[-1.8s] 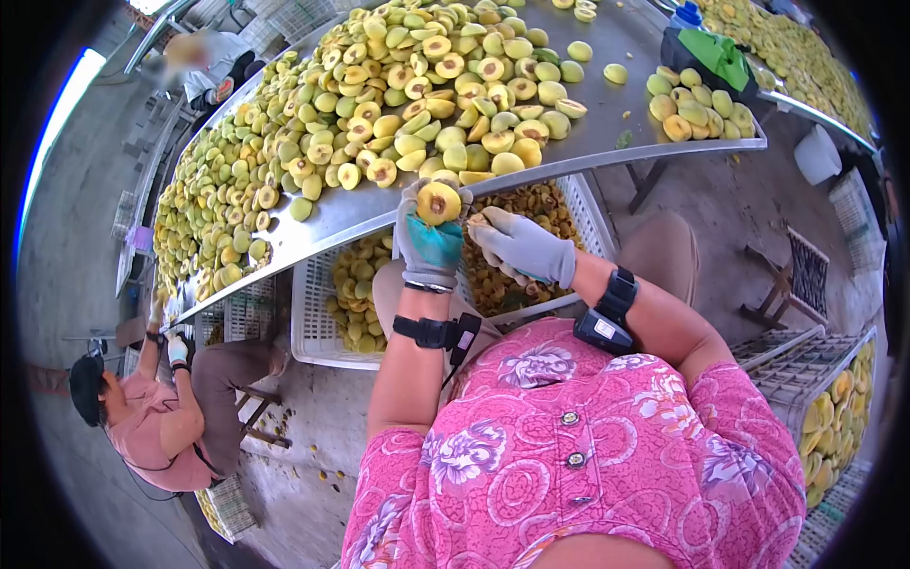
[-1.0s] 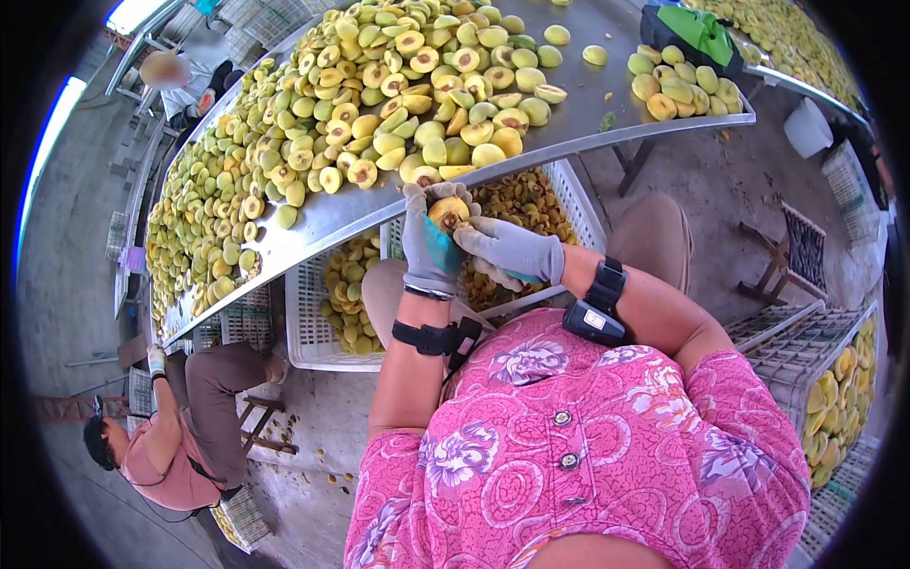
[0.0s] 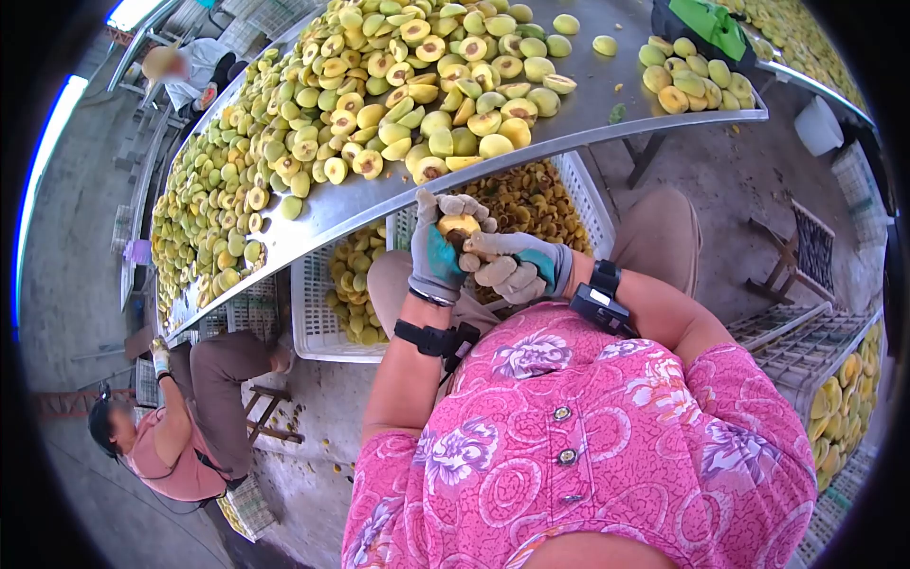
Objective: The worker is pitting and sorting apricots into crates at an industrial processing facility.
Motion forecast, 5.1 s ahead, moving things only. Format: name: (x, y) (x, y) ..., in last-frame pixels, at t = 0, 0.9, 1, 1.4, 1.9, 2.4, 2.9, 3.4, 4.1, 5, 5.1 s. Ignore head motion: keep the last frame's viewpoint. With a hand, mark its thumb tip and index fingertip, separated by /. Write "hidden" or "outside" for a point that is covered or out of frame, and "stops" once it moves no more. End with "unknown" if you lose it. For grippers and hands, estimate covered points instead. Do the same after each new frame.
small pitting knife: (466, 245) (481, 235) (480, 239) (485, 224) (486, 195) (480, 203) (477, 211) (478, 224) hidden (461, 251) (475, 225)
yellow apricot half: (428, 169) (428, 169) (428, 169) (417, 155) (454, 198) (468, 199) (470, 199) (473, 206) (475, 230) (446, 231) (396, 231)
left hand: (415, 191)/(454, 209) (373, 198)/(353, 189) (414, 180)/(385, 164) (427, 160)/(408, 134) (432, 178)/(449, 165) (435, 176)/(460, 170) (425, 171)/(464, 178) (430, 167)/(473, 184) (449, 183)/(482, 215) (403, 203)/(431, 213) (368, 211)/(397, 215)
right hand: (479, 232)/(475, 261) (494, 218)/(489, 246) (491, 222)/(483, 252) (494, 212)/(481, 243) (489, 199)/(488, 223) (482, 212)/(481, 211) (473, 222)/(473, 232) (474, 226)/(483, 251) (475, 241)/(481, 270) (469, 237)/(471, 264) (478, 222)/(476, 247)

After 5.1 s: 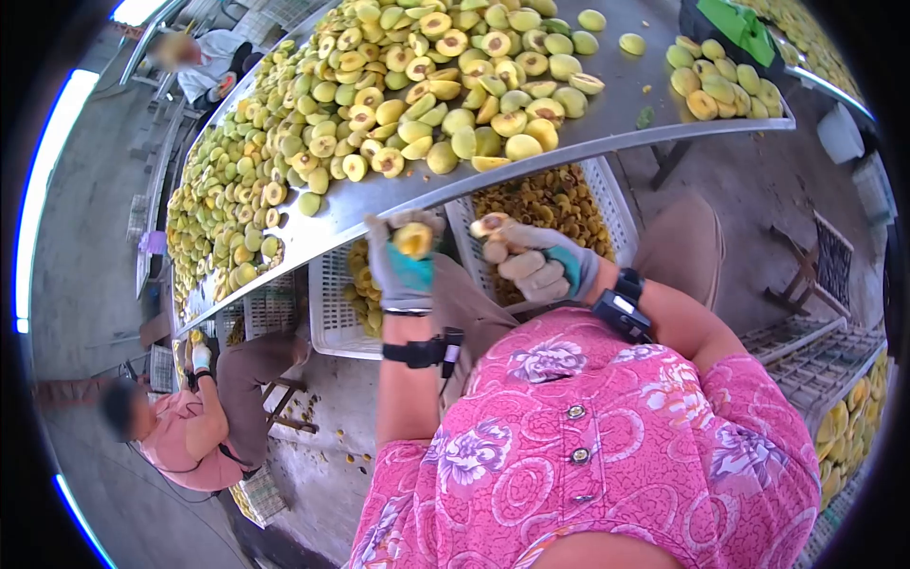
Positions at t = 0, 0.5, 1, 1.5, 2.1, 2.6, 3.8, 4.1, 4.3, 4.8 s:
small pitting knife: (495, 233) (488, 229) (475, 217) (484, 205) (490, 226) (495, 245) (487, 222) (495, 202) (496, 207) (491, 224)
yellow apricot half: (387, 162) (377, 161) (406, 183) (471, 200) (495, 224) (486, 229) hidden hidden hidden hidden
yellow apricot half: (415, 149) (415, 149) (415, 149) (415, 149) (415, 149) (415, 149) (420, 182) (476, 196) (486, 198) (491, 213)
left hand: (384, 214)/(413, 219) (387, 158)/(351, 144) (381, 169)/(395, 156) (439, 175)/(465, 169) (447, 176)/(493, 205) (444, 181)/(481, 208) (412, 170)/(415, 155) (444, 173)/(464, 163) (457, 174)/(477, 165) (445, 178)/(490, 192)
right hand: (497, 230)/(496, 257) (496, 224)/(495, 250) (477, 227)/(485, 242) (486, 216)/(487, 192) (495, 242)/(504, 261) (507, 235)/(511, 263) (486, 230)/(492, 247) (495, 214)/(495, 221) (496, 213)/(495, 205) (495, 230)/(508, 253)

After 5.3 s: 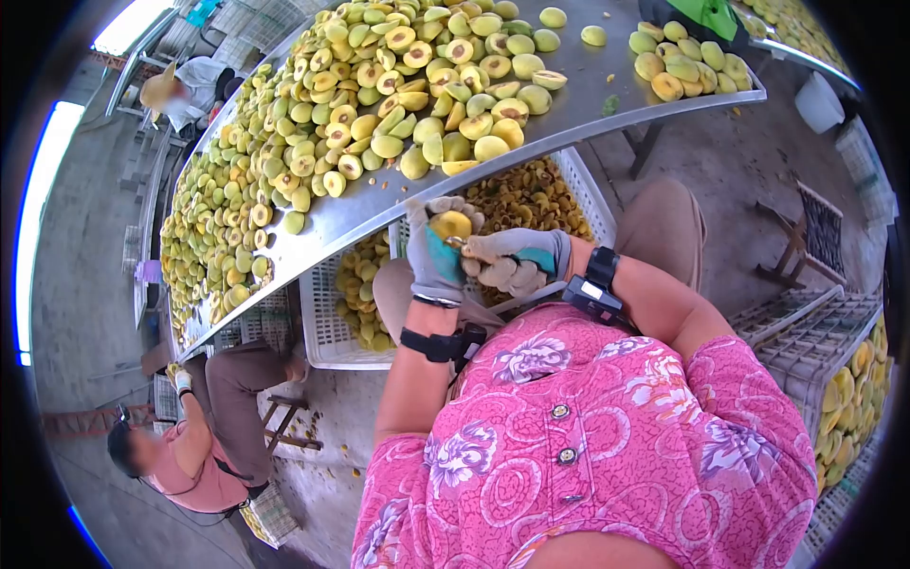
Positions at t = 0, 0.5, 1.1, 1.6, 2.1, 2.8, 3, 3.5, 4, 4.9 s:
small pitting knife: (459, 245) (467, 240) (472, 225) (470, 203) (471, 205) (476, 211) (458, 208) (465, 227) (462, 247) (476, 200)
yellow-green apricot half: (415, 164) (415, 164) (406, 172) (452, 197) (457, 197) (464, 205) (445, 199) (456, 215) (458, 228) hidden
left hand: (408, 196)/(446, 206) (383, 187)/(366, 176) (388, 169)/(394, 150) (425, 183)/(440, 167) (422, 182)/(446, 168) (439, 173)/(476, 193) (411, 190)/(447, 171) (412, 179)/(457, 191) (415, 189)/(463, 210) (410, 175)/(373, 142)
right hand: (473, 234)/(480, 260) (477, 240)/(483, 265) (482, 228)/(486, 248) (472, 217)/(472, 212) (473, 219)/(490, 209) (478, 228)/(489, 217) (458, 214)/(463, 219) (463, 233)/(474, 250) (472, 240)/(478, 270) (489, 246)/(496, 271)

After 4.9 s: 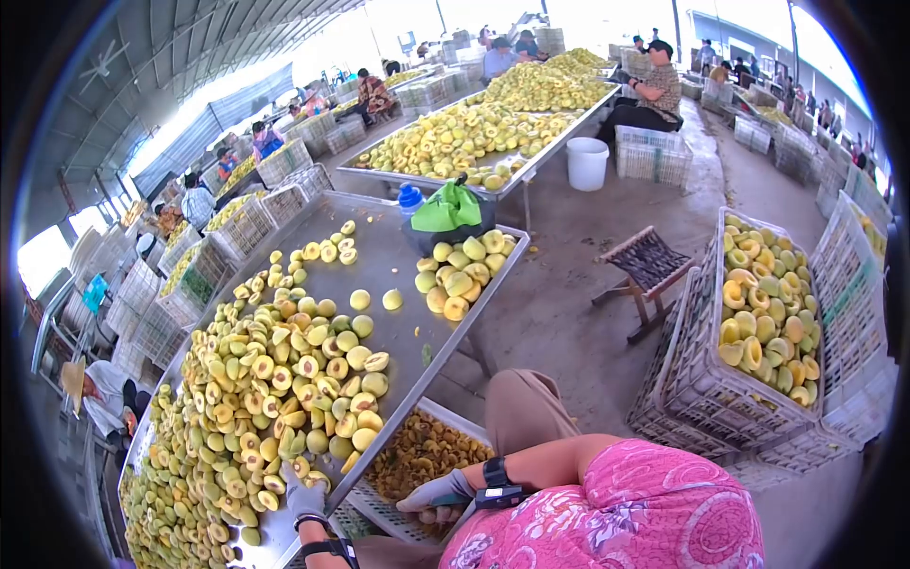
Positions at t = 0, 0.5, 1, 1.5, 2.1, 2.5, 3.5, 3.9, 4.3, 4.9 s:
small pitting knife: (369, 481) (364, 463) (370, 478) (371, 489) (376, 501) (379, 510) (378, 492) (369, 481) (374, 481) (379, 492)
yellow apricot half: (316, 479) (323, 458) (360, 475) (364, 483) (379, 489) (366, 501) hidden hidden hidden hidden
yellow apricot half: (296, 477) (296, 477) (296, 477) (296, 477) (296, 477) (296, 477) (305, 462) (350, 479) (362, 482) (365, 491)
left hand: (322, 475)/(284, 458) (296, 461)/(305, 448) (334, 474)/(341, 460) (326, 475)/(353, 469) (346, 471)/(374, 477) (326, 493)/(355, 490) (314, 463)/(297, 455) (343, 479)/(340, 463) (335, 478)/(343, 464) (331, 480)/(349, 472)
right hand: (400, 504)/(415, 516) (364, 476)/(373, 481) (369, 486)/(373, 486) (372, 492)/(390, 501) (380, 500)/(402, 511) (380, 499)/(393, 517) (383, 486)/(393, 506) (376, 477)/(382, 502) (378, 486)/(384, 487) (379, 499)/(380, 494)

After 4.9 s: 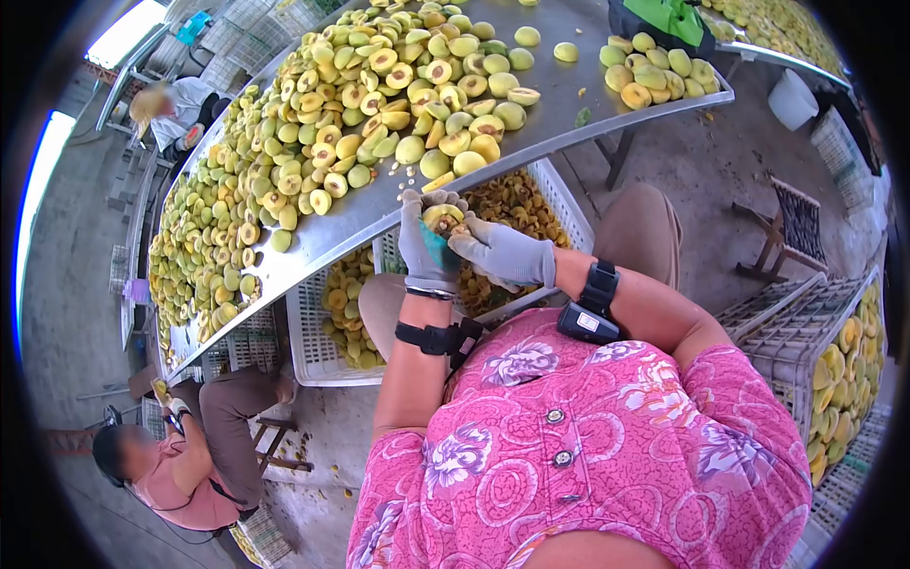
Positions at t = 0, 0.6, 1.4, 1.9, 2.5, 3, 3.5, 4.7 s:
small pitting knife: (458, 229) (457, 236) (447, 240) (440, 243) (426, 252) (437, 246) (424, 238) (460, 218)
yellow apricot half: (442, 220) (447, 221) (434, 248) (428, 225) (410, 237) (343, 262) hidden hidden
yellow apricot half: (320, 201) (320, 201) (320, 201) (320, 201) (320, 201) (320, 201) (317, 197) (447, 209)
left hand: (408, 193)/(435, 192) (408, 185)/(450, 199) (412, 205)/(449, 229) (394, 206)/(425, 215) (372, 223)/(402, 226) (318, 249)/(341, 245) (326, 194)/(305, 185) (414, 192)/(432, 185)
right hand: (454, 236)/(455, 233) (453, 242)/(459, 259) (446, 256)/(454, 286) (449, 232)/(451, 260) (437, 238)/(438, 264) (441, 234)/(441, 262) (439, 231)/(437, 259) (461, 224)/(465, 217)

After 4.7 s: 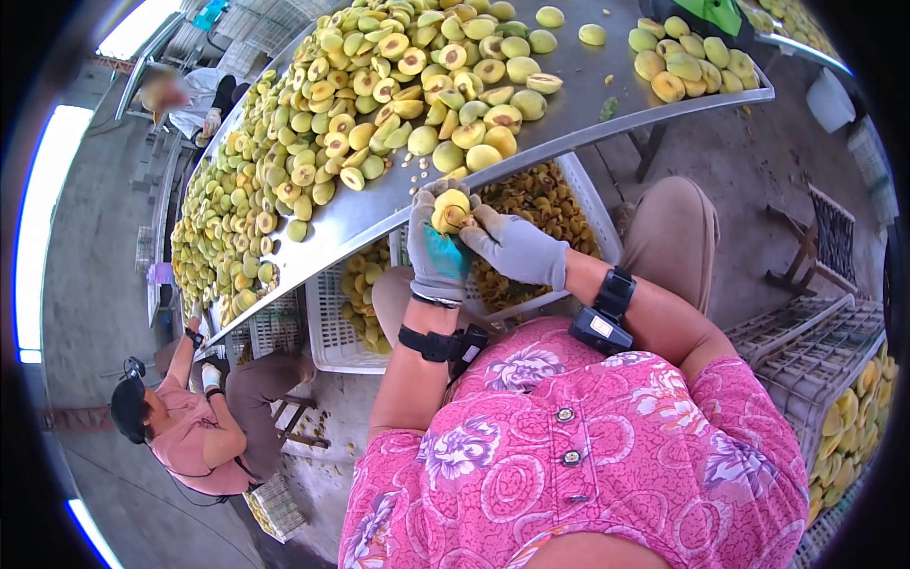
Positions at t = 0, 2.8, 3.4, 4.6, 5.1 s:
small pitting knife: (468, 220) hidden (496, 219) hidden hidden
yellow apricot half: hidden hidden (465, 198) (425, 248) (477, 236)

